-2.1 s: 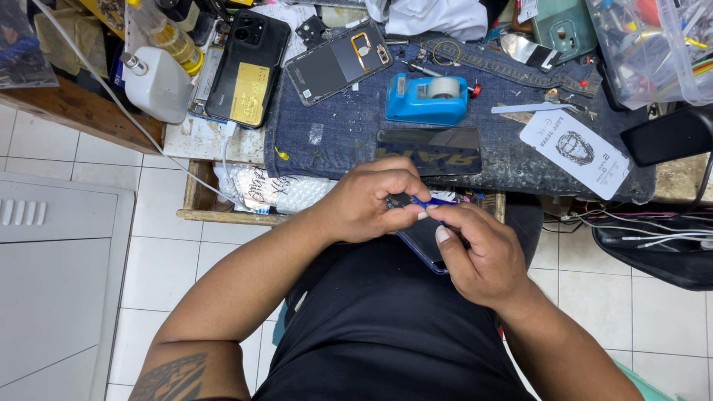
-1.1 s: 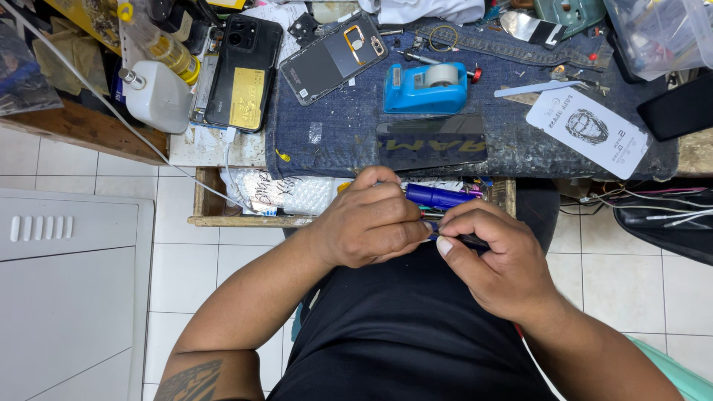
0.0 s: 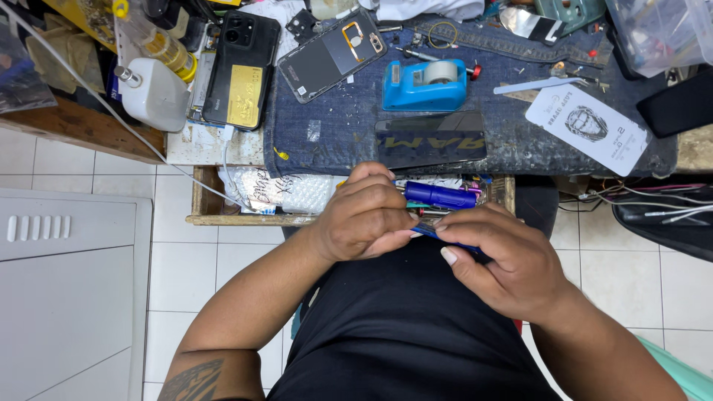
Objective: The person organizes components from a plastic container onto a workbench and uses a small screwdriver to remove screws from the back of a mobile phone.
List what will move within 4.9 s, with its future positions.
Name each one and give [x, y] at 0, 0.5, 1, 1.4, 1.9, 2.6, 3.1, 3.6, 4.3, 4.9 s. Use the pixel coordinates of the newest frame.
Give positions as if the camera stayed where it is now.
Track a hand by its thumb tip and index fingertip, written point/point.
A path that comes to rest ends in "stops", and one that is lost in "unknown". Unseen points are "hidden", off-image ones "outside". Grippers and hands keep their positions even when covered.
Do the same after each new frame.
blue phone frame with silver plate: [430, 232] [422, 234] [420, 236] [419, 235] [411, 242] [404, 245] stops
left hand: [419, 239]/[412, 223] [418, 236]/[411, 220] [416, 225]/[413, 208] [418, 225]/[414, 210] [415, 219]/[412, 202] stops
right hand: [445, 255]/[443, 235] [439, 251]/[435, 233] [442, 235]/[437, 224] [442, 234]/[435, 222] [439, 228]/[432, 210] [435, 223]/[426, 207] stops

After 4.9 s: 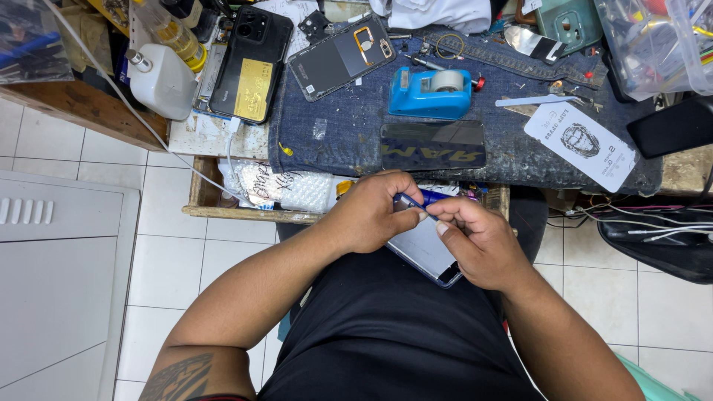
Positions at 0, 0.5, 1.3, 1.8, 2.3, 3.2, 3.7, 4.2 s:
blue phone frame with silver plate: [426, 243] [428, 239] [556, 125] [550, 88] [531, 93] [543, 85] stops
left hand: [419, 217]/[415, 203] [421, 213]/[414, 203] [546, 92]/[538, 60] [461, 26]/[457, 19] [302, 150]/[290, 163] outside [288, 386]/[316, 346] [270, 142]/[268, 131]
right hand: [440, 227]/[430, 211] [440, 225]/[431, 206] [577, 118]/[570, 122] [577, 95]/[573, 99] [577, 94]/[584, 91] [482, 243]/[491, 233] [496, 262]/[508, 245] [624, 219]/[621, 213]

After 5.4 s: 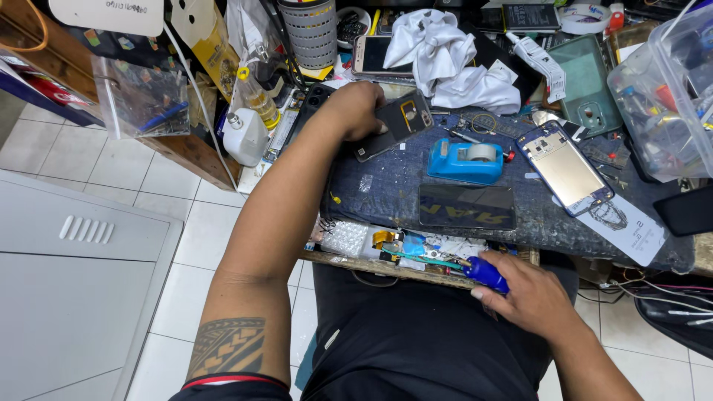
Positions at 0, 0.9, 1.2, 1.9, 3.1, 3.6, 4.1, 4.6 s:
dark gray phone back cover with orange ring: [390, 126] [398, 161] [399, 165] [396, 172] [401, 178] stops
blue electric screwdriver tool: [486, 274] [475, 299] [474, 285] [474, 278] [473, 285] [470, 285] [473, 282] [475, 279]
left hand: [381, 133]/[377, 111] [394, 175]/[410, 136] [399, 185]/[419, 147] [394, 181]/[426, 165] [388, 178]/[430, 172] [385, 175]/[433, 173] [371, 169]/[431, 166] [357, 167]/[435, 171]
right hand: [483, 285]/[488, 252] [475, 302]/[463, 279] [469, 292]/[466, 268] [467, 287]/[469, 261] [463, 292]/[465, 263] [462, 294]/[463, 267] [465, 292]/[467, 263] [465, 290]/[469, 258]

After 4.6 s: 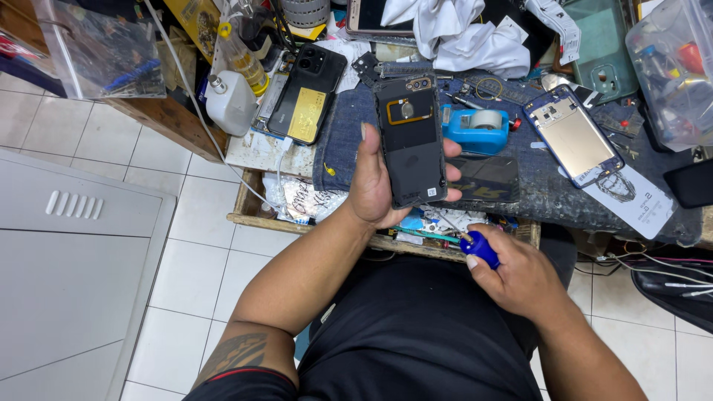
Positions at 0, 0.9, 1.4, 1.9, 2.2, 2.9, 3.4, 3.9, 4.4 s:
dark gray phone back cover with orange ring: [411, 139] [407, 135] [387, 130] [388, 128] [382, 113] [361, 114] [357, 115] stops
blue electric screwdriver tool: [479, 247] [490, 237] [490, 240] [474, 239] [480, 249] [492, 232] stops
left hand: [358, 127]/[443, 132] [341, 125]/[431, 110] [322, 135]/[403, 93] [323, 145]/[405, 98] [321, 132]/[399, 86] [300, 132]/[377, 86] stops
right hand: [469, 259]/[474, 227] [481, 253]/[486, 217] [483, 250]/[483, 219] [465, 250]/[469, 219] [486, 233]/[461, 214] [514, 218]/[483, 188] [507, 244]/[488, 184] [503, 243]/[485, 187] [490, 255]/[491, 185]

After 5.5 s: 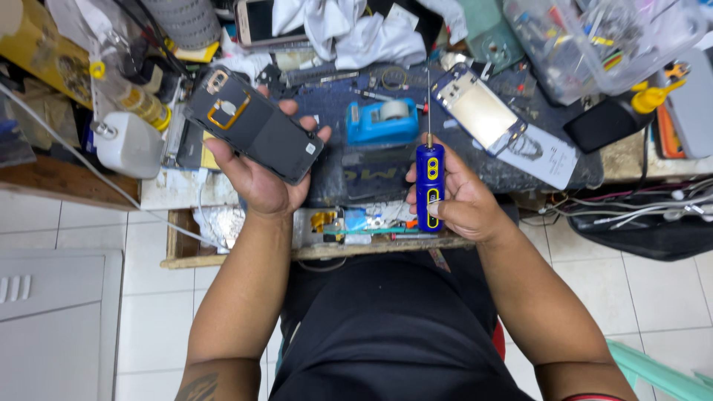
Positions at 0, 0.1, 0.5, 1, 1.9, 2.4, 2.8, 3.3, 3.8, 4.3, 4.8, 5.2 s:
dark gray phone back cover with orange ring: [255, 123] [260, 121] [262, 120] [264, 119] [264, 120] [287, 132] [280, 132] [276, 129] [273, 129] [283, 128] stops
blue electric screwdriver tool: [430, 187] [433, 174] [439, 151] [450, 149] [447, 149] [439, 182] [430, 215] [385, 227] [378, 227] [385, 226] [392, 233] [402, 230]
left hand: [202, 145]/[262, 92] [208, 141]/[268, 87] [211, 140]/[273, 92] [213, 141]/[276, 94] [215, 142]/[277, 96] [227, 145]/[298, 97] [224, 148]/[297, 104] [218, 147]/[292, 100] [219, 146]/[289, 101] [225, 145]/[299, 100] stops
right hand: [432, 210]/[425, 139] [434, 197]/[429, 126] [441, 172]/[434, 103] [449, 172]/[453, 99] [447, 173]/[449, 100] [440, 166]/[423, 148] [422, 209]/[408, 188] [378, 236]/[374, 220] [370, 236]/[367, 220] [377, 236]/[374, 213] [382, 244]/[380, 213] [390, 240]/[393, 207]

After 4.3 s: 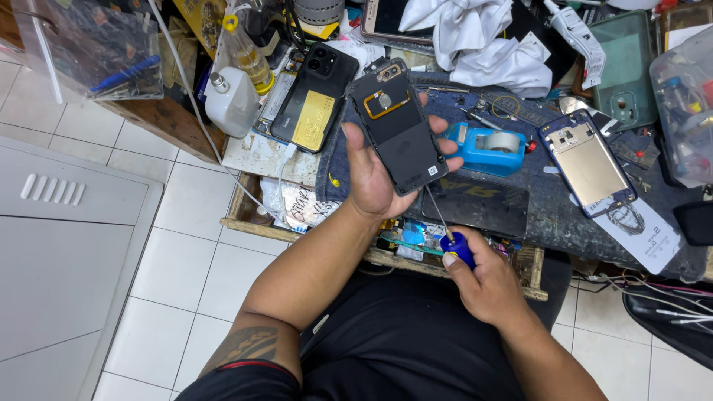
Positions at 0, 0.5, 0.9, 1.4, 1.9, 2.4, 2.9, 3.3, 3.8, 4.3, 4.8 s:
dark gray phone back cover with orange ring: [399, 126] [407, 133] [408, 134] [410, 136] [409, 139] [409, 143] [409, 140] [406, 139] [406, 140] [407, 143] [411, 145]
blue electric screwdriver tool: [457, 248] [467, 259] [478, 259] [462, 266] [470, 259] [463, 260] stops
left hand: [339, 127]/[422, 102] [347, 132]/[435, 106] [349, 130]/[437, 105] [353, 132]/[439, 108] [351, 132]/[438, 109] [354, 140]/[433, 108] [348, 157]/[426, 104] [341, 157]/[425, 105] [342, 160]/[425, 106] [344, 166]/[425, 108] [346, 169]/[428, 110]
right hand: [447, 256]/[447, 231] [454, 267]/[458, 235] [464, 266]/[474, 233] [451, 273]/[460, 238] [453, 268]/[467, 234] [449, 267]/[462, 233] [451, 271]/[464, 233] [454, 273]/[468, 235] [451, 275]/[465, 236] [449, 275]/[463, 236] [447, 272]/[460, 233]

